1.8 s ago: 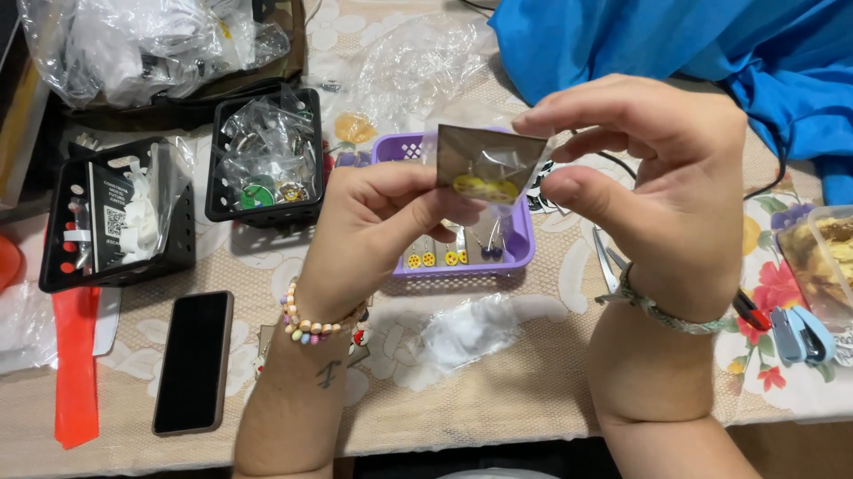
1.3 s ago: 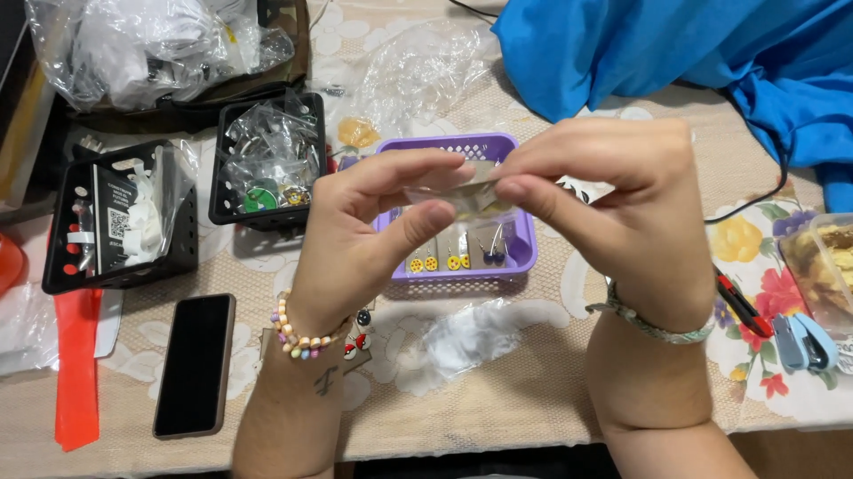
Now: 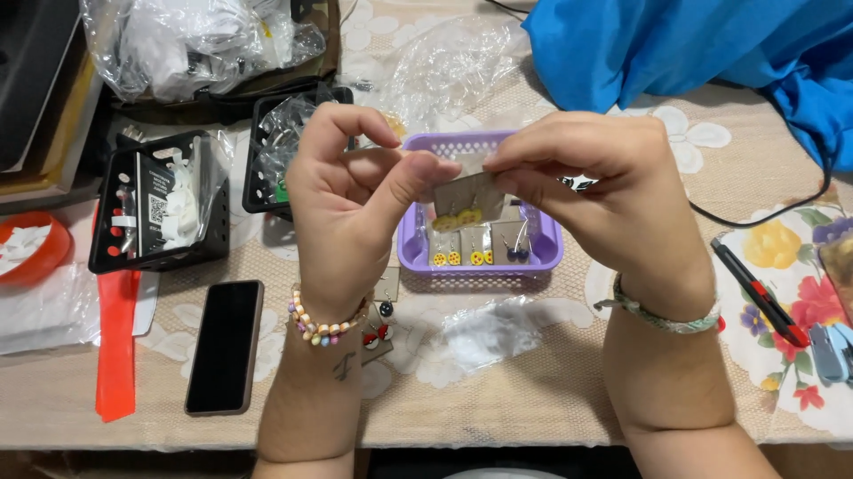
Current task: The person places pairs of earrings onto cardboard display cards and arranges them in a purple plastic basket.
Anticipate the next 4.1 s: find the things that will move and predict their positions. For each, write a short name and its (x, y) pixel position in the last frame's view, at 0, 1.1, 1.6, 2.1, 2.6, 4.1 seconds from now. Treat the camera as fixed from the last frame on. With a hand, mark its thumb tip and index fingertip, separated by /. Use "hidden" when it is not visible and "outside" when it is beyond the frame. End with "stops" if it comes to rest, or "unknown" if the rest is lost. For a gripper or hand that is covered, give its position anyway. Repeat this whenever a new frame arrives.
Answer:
bagged card with yellow button earrings: (468, 198) (477, 178) (476, 187) (457, 190) (476, 182) (461, 200)
left hand: (435, 158)/(397, 144) (456, 172)/(457, 139) (431, 164)/(427, 134) (452, 187)/(468, 150) (469, 184)/(472, 155) (454, 180)/(443, 174)
right hand: (494, 174)/(487, 167) (500, 174)/(500, 145) (495, 172)/(490, 130) (496, 170)/(531, 162) (492, 165)/(499, 144) (478, 239)/(479, 222)

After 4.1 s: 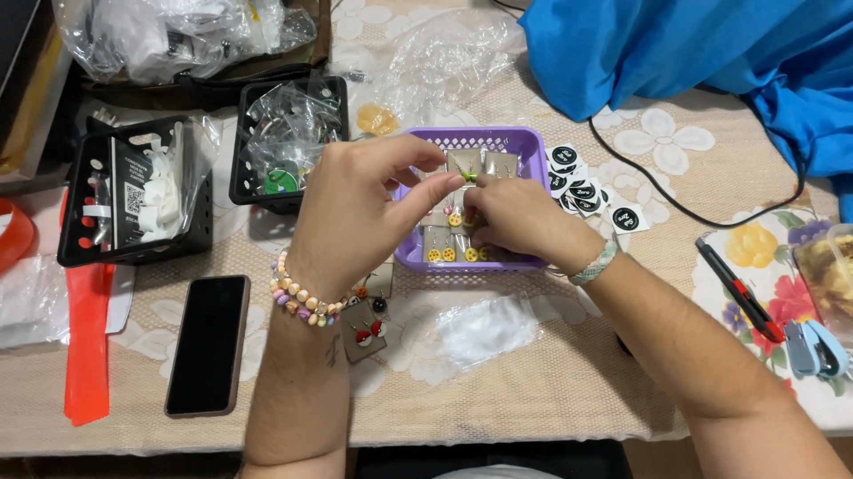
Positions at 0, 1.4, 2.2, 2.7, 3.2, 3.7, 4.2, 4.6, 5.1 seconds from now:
cardboard card with red and white Pokeball earrings: (363, 331) (363, 331) (363, 331) (363, 331) (363, 331) (363, 331) (363, 331) (363, 328) (504, 263)
small clear plastic bag: hidden hidden (468, 323) (463, 304) (456, 276) (355, 250) (347, 246) (361, 239) (437, 276)
stack of small clear plastic bags: (484, 330) (484, 330) (463, 347) (462, 326) (466, 332) (485, 325) stops
left hand: (462, 177)/(449, 170) (429, 251)/(408, 259) (479, 305)/(481, 283) (464, 282)/(459, 250) (434, 258)/(430, 248) (313, 235)/(320, 224) (319, 233)/(317, 224) (343, 236)/(331, 231) (428, 272)/(424, 257)
right hand: (472, 236)/(474, 219) (482, 352)/(471, 325) (488, 300)/(464, 326) (486, 312)/(471, 307) (483, 280)/(458, 282) (363, 322)/(361, 307) (361, 321)/(357, 300) (373, 324)/(371, 320) (528, 248)/(541, 239)

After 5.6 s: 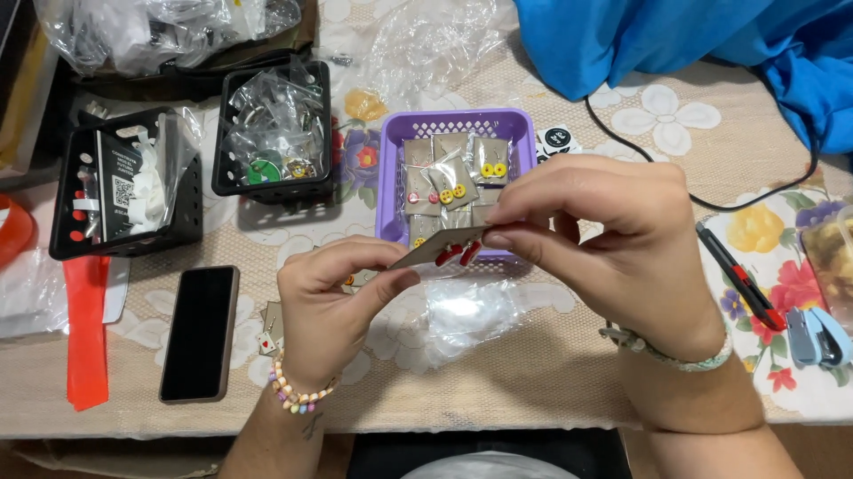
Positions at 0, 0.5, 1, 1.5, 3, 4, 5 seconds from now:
cardboard card with red and white Pokeball earrings: (443, 246) (458, 237) (456, 232) (453, 237) (479, 292) (448, 271) (458, 232)
small clear plastic bag: (426, 266) (440, 260) (447, 267) (449, 261) (468, 297) (444, 272) (458, 227)
left hand: (417, 273)/(405, 262) (423, 266)/(415, 250) (431, 266)/(428, 245) (427, 246)/(418, 233) (460, 329)/(455, 243) (441, 312)/(457, 238) (442, 221)/(448, 203)
right hand: (484, 237)/(491, 225) (496, 225)/(502, 215) (474, 213)/(480, 205) (460, 257)/(448, 221) (542, 294)/(517, 299) (482, 280)/(460, 273) (463, 226)/(451, 212)

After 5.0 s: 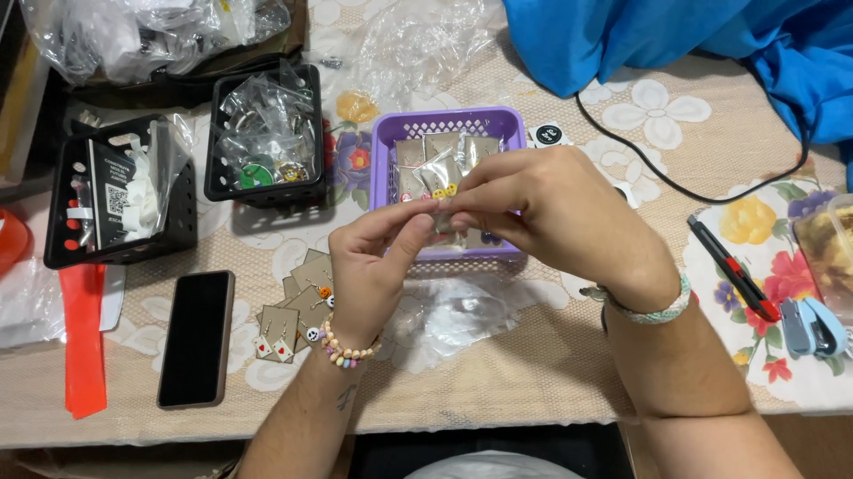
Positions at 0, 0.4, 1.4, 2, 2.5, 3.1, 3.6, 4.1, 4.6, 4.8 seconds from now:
cardboard card with red and white Pokeball earrings: (446, 232) (454, 218) (490, 168) (489, 180) (486, 194) stops
small clear plastic bag: (446, 226) (454, 206) (490, 163) (489, 177) (486, 192) stops
left hand: (431, 221)/(437, 203) (433, 191)/(437, 177) (474, 168)/(478, 134) (473, 180)/(475, 165) (471, 180)/(474, 174) (476, 178)/(471, 165) (448, 208)/(442, 174) (434, 201)/(449, 171) (446, 212)/(464, 152) (448, 209)/(470, 150)
right hand: (450, 225)/(439, 212) (463, 199)/(466, 166) (512, 131)/(511, 138) (503, 173)/(498, 161) (501, 175)/(511, 174) (485, 210)/(483, 190) (490, 209)/(488, 190) (488, 210)/(487, 191) stops

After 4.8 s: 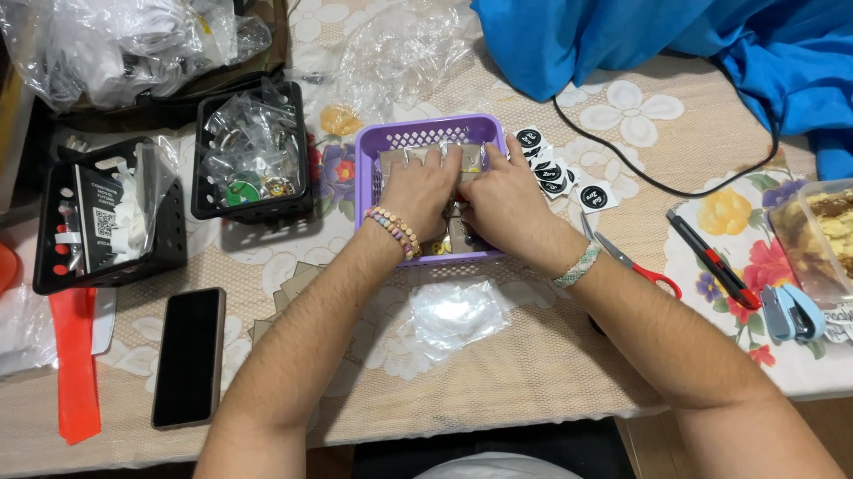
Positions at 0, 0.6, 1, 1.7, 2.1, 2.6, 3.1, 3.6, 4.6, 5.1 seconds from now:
small clear plastic bag: hidden hidden hidden hidden hidden (449, 298) (448, 276) (375, 193) (187, 252) (106, 293)
stack of small clear plastic bags: (457, 315) (457, 315) (457, 315) (457, 315) (457, 315) (449, 323) (459, 316) (438, 322) stops
left hand: (433, 214)/(451, 156) (445, 226)/(440, 165) (469, 240)/(437, 198) (444, 370)/(447, 313) (444, 346)/(449, 320) (431, 306)/(439, 297) (429, 271)/(438, 255) (341, 173)/(343, 163) (109, 229)/(110, 222) outside/(5, 280)
right hand: (466, 214)/(469, 197) (460, 208)/(464, 189) (462, 233)/(455, 201) (465, 350)/(446, 315) (473, 329)/(465, 317) (471, 314)/(463, 304) (478, 294)/(476, 289) (413, 334)/(411, 334) (296, 314)/(297, 309) (266, 340)/(285, 314)

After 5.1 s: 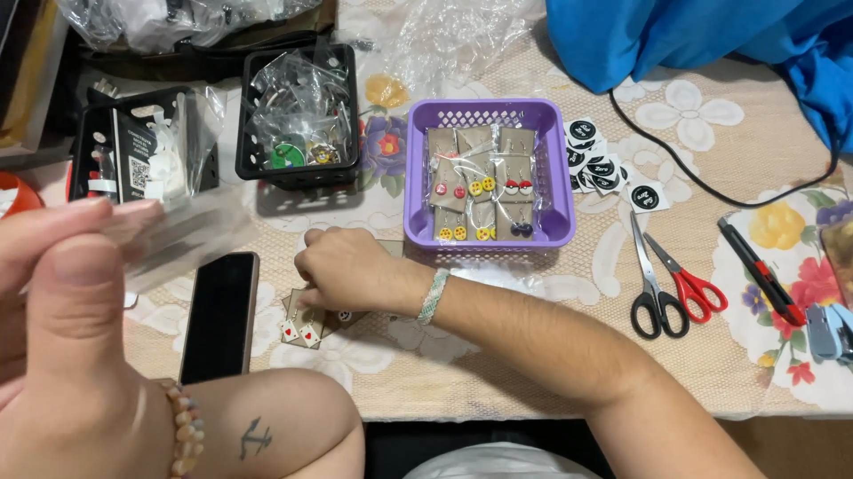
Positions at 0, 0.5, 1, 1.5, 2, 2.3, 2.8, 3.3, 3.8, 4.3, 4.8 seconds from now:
small clear plastic bag: (193, 233) (232, 209) (470, 199) (560, 256) (560, 266) (558, 262) (575, 276) (578, 251) (573, 242) (582, 247) (582, 243)
cardboard card with ace of hearts earrings: (304, 319) (296, 305) (516, 199) (661, 296) (670, 312) (633, 279) (599, 262) (623, 202) (619, 183) (632, 179) (629, 170)
left hand: (83, 223)/(93, 206) (163, 175)/(154, 171) (442, 188)/(428, 182) (548, 264)/(535, 246) (542, 270)/(530, 250) (533, 275)/(523, 253) (557, 300)/(566, 262) (545, 243)/(558, 231) (541, 223)/(554, 206) (563, 239)/(553, 238) (572, 258)/(575, 265)
right hand: (298, 306)/(317, 281) (298, 282)/(314, 282) (543, 212)/(529, 196) (781, 305)/(798, 281) (776, 323)/(808, 307) (745, 291)/(753, 270) (680, 274)/(686, 224) (667, 199)/(644, 196) (597, 210)/(620, 169) (591, 205)/(632, 159) (587, 183)/(625, 148)

